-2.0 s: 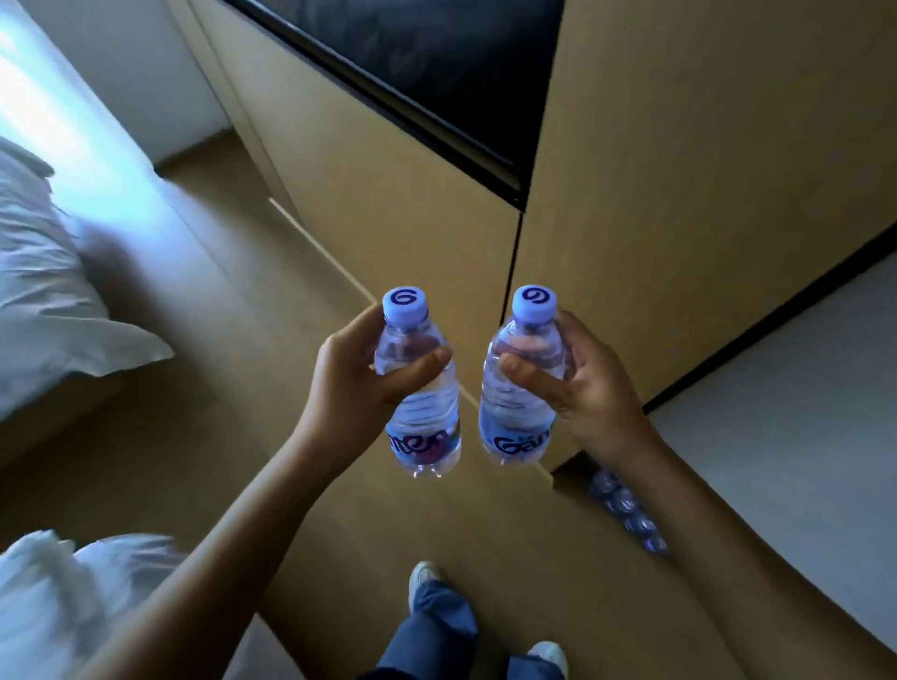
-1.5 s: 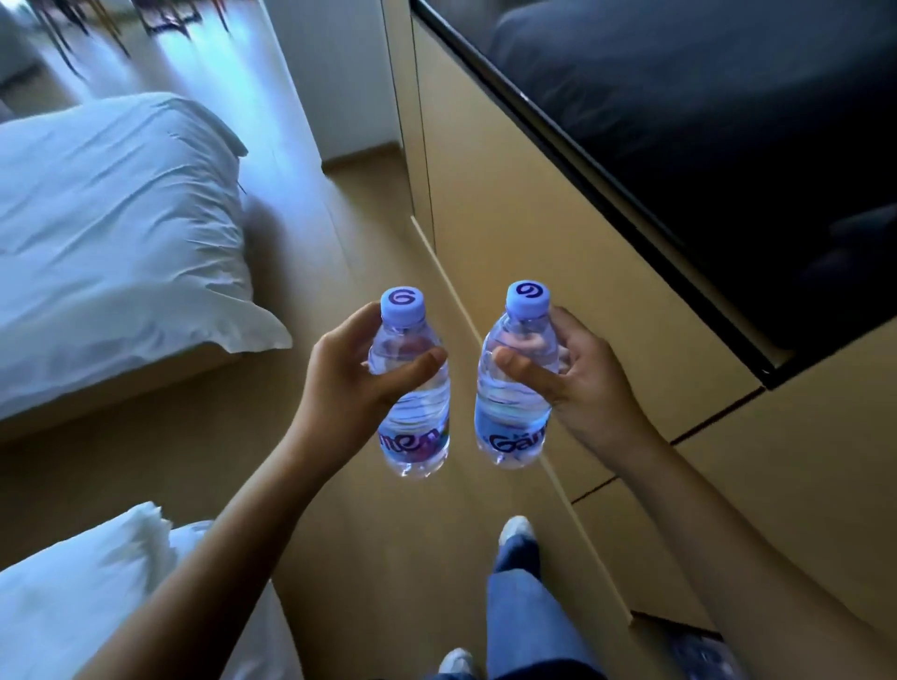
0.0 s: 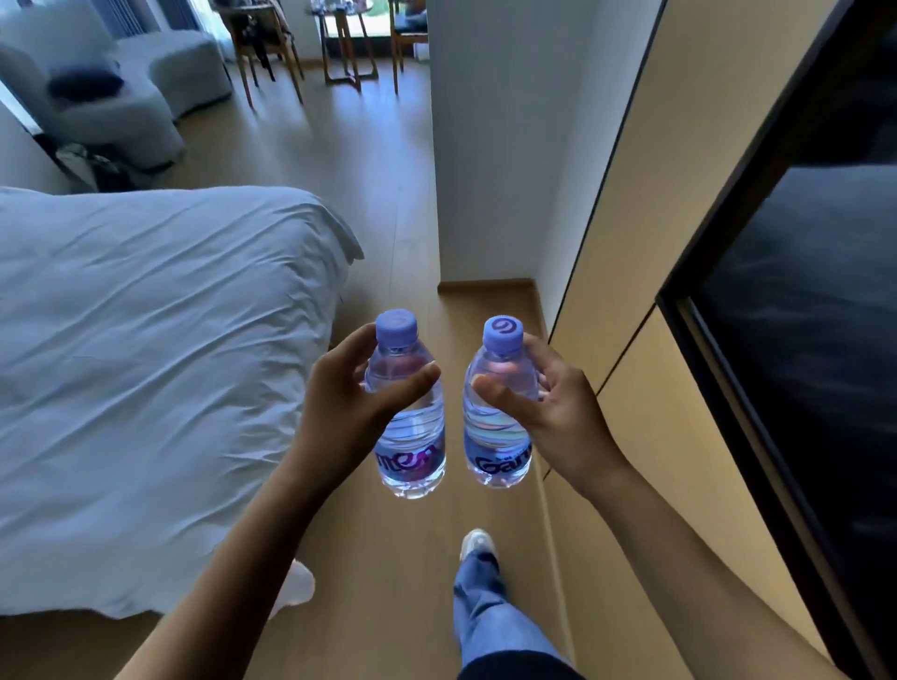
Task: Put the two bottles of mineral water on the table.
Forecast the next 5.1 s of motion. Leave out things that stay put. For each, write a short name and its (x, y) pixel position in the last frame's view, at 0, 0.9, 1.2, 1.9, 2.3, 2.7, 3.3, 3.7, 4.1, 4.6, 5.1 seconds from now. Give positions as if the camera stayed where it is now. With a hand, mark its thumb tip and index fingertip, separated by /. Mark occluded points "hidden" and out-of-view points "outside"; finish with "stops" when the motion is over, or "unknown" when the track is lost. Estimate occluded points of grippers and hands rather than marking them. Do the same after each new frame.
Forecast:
clear water bottle with blue cap: (405, 407) (361, 135) (343, 97) (340, 32) (326, 7) outside outside outside outside outside outside
clear water bottle with blue cap: (500, 402) (411, 139) (386, 108) (372, 40) (355, 19) (350, 0) outside outside outside outside outside
left hand: (436, 369)/(417, 345) (372, 97)/(366, 89) (353, 64)/(346, 53) (346, 4)/outside outside outside outside outside outside outside outside
right hand: (477, 381)/(483, 345) (392, 103)/(396, 95) (369, 74)/(373, 68) (358, 9)/(361, 11) outside outside outside outside outside outside outside

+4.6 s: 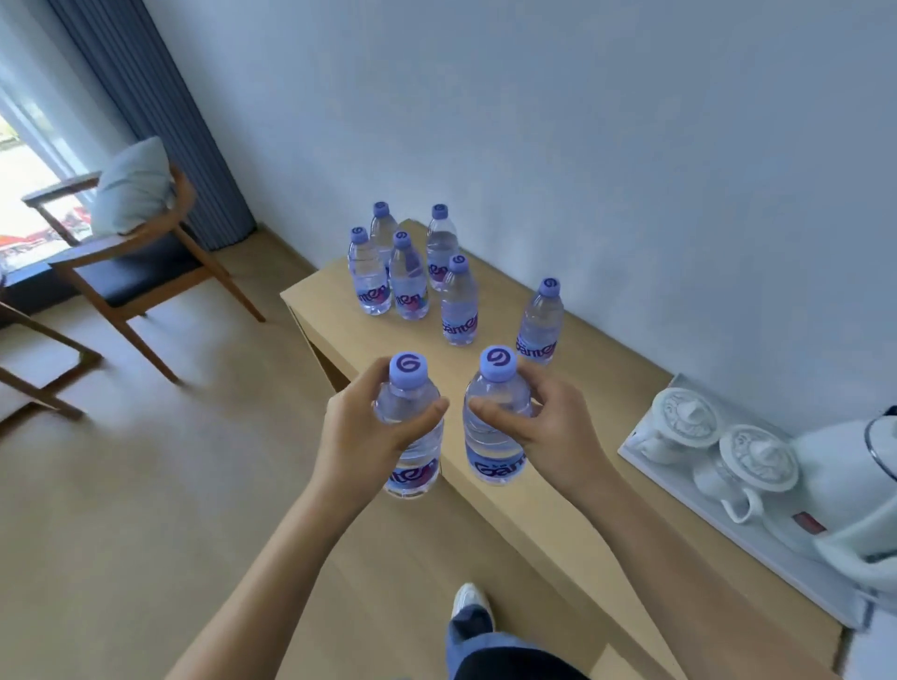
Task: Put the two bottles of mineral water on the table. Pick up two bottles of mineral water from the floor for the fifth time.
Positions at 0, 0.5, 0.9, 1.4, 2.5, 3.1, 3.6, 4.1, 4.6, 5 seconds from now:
clear water bottle with blue cap: (409, 425) (469, 347) (484, 327) (500, 323) (487, 331) (487, 331) hidden hidden hidden hidden
clear water bottle with blue cap: (496, 416) (567, 361) (619, 344) (626, 339) (624, 341) (624, 341) (624, 341) hidden hidden hidden
left hand: (445, 402)/(423, 376) (495, 329)/(472, 313) (507, 309)/(478, 299) (523, 304)/(497, 291) (480, 344)/(461, 312) (466, 489)/(484, 451) outside unknown
right hand: (471, 402)/(481, 382) (550, 331)/(574, 328) (611, 306)/(639, 315) (620, 303)/(653, 315) (599, 369)/(640, 358) (560, 561)/(609, 562) outside unknown

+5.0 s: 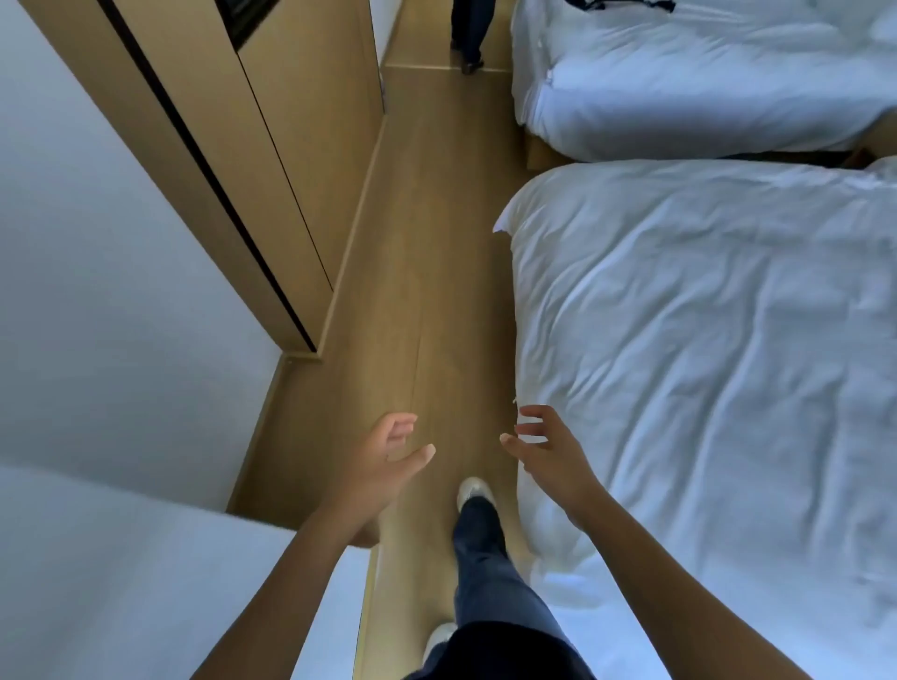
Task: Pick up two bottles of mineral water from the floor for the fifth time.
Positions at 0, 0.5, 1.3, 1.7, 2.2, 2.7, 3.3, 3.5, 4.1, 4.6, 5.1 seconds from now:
left hand: (434, 443)/(422, 412) (438, 215)/(427, 208) (416, 71)/(410, 65) (439, 24)/(433, 19) outside outside outside outside outside outside outside
right hand: (503, 431)/(517, 410) (491, 211)/(502, 208) (460, 74)/(468, 74) (477, 29)/(484, 29) outside outside outside outside outside outside outside

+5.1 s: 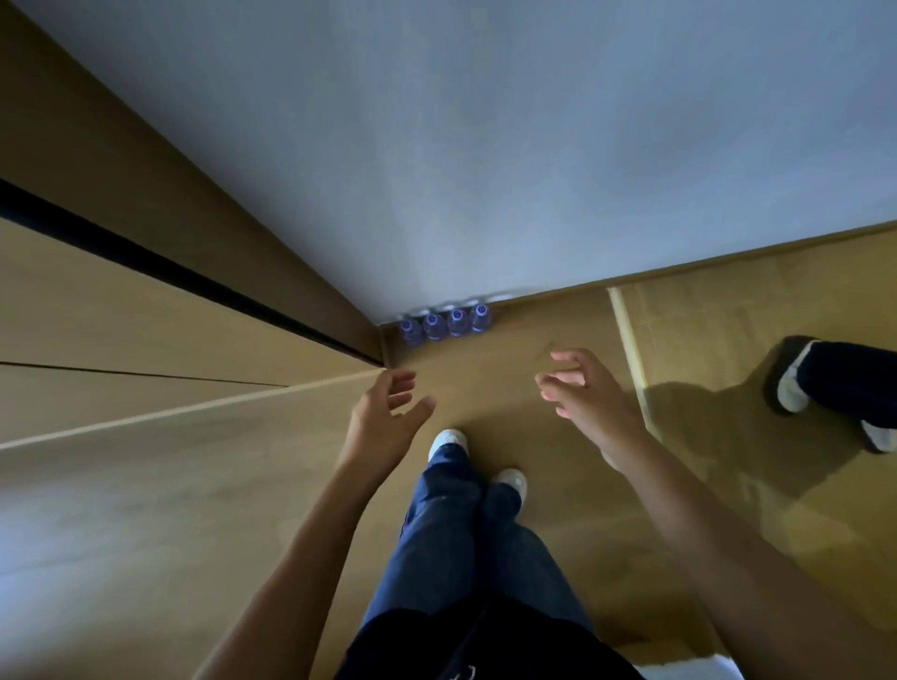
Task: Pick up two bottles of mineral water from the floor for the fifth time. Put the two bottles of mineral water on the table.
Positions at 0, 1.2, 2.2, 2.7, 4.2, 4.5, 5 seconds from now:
clear water bottle with blue cap: (457, 321) (457, 321) (459, 324) (461, 325) (292, 380) (140, 586) outside
clear water bottle with blue cap: (481, 317) (481, 317) (482, 316) (491, 316) (341, 311) (167, 488) outside
left hand: (432, 393)/(416, 374) (467, 345)/(456, 334) (469, 331)/(463, 314) (472, 330)/(466, 313) (299, 373)/(237, 342) (101, 625)/(15, 641) outside
right hand: (537, 373)/(547, 354) (494, 329)/(499, 317) (478, 329)/(481, 309) (486, 321)/(489, 307) (307, 335)/(276, 286) (103, 583)/(70, 504) outside

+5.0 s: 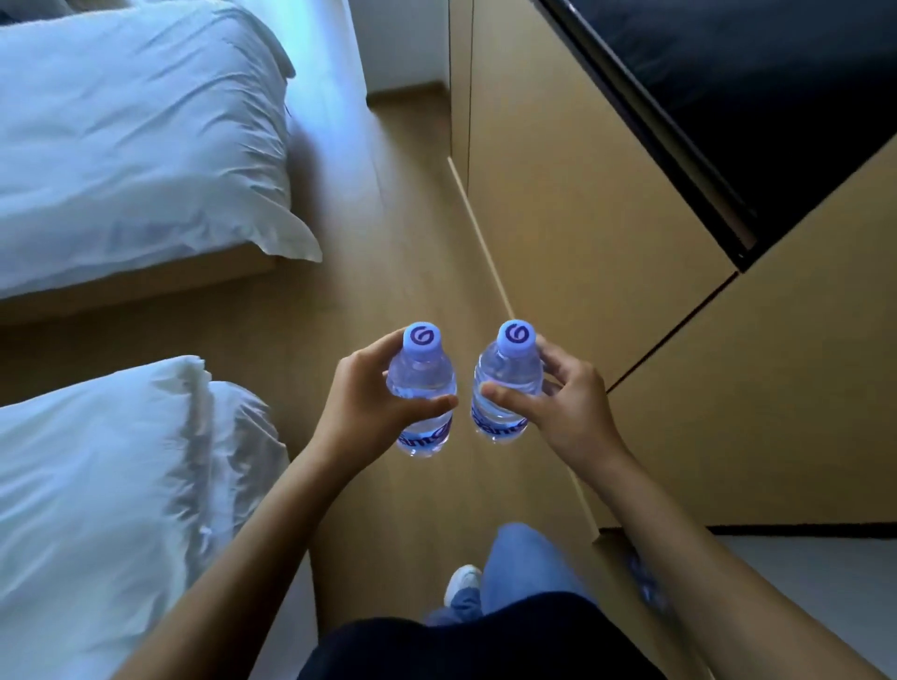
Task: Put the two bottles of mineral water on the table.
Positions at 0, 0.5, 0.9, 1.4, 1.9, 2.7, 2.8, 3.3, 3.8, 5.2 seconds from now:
clear water bottle with blue cap: (422, 390) (368, 167) (332, 55) outside outside outside outside outside outside outside
clear water bottle with blue cap: (507, 381) (422, 161) (385, 64) outside outside outside outside outside outside outside
left hand: (457, 399)/(442, 344) (393, 179)/(376, 137) (354, 67)/(337, 29) outside outside outside outside outside outside outside
right hand: (484, 391)/(508, 340) (405, 163)/(418, 143) (371, 59)/(384, 55) outside outside outside outside outside outside outside

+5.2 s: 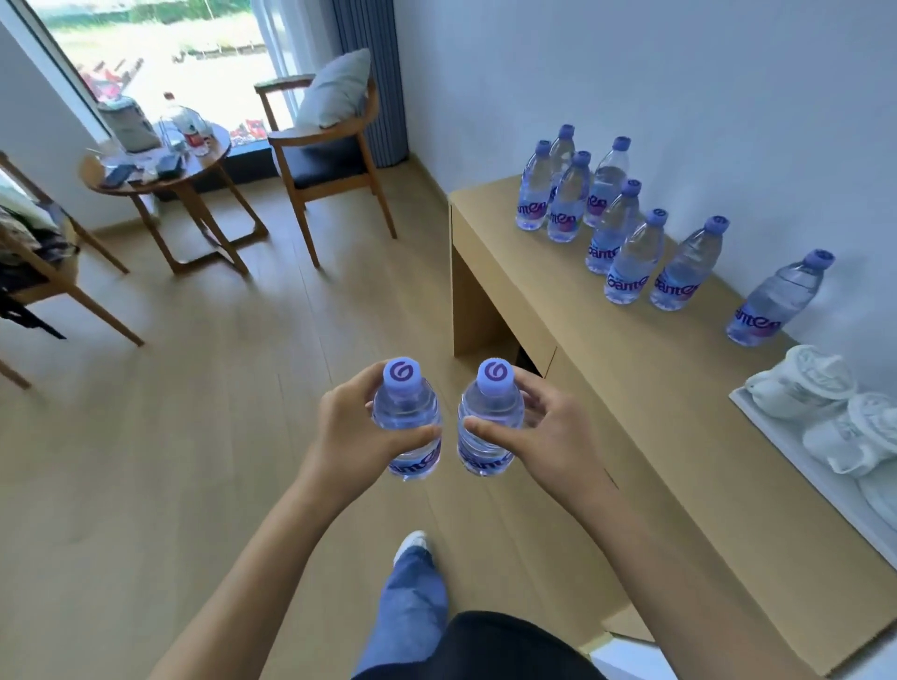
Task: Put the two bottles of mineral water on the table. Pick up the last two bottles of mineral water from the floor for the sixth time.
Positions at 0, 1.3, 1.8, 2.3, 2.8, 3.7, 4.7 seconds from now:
clear water bottle with blue cap: (406, 419) (540, 187) (556, 194) (551, 186) (546, 165) hidden hidden
clear water bottle with blue cap: (491, 418) (578, 184) (585, 199) (580, 189) (584, 178) hidden hidden
left hand: (438, 435)/(425, 378) (547, 208)/(549, 184) (557, 217)/(564, 193) (556, 206)/(573, 180) (570, 221)/(602, 207) outside unknown
right hand: (467, 427)/(484, 375) (563, 210)/(590, 194) (569, 229)/(600, 221) (570, 221)/(615, 212) (578, 257)/(612, 268) outside unknown

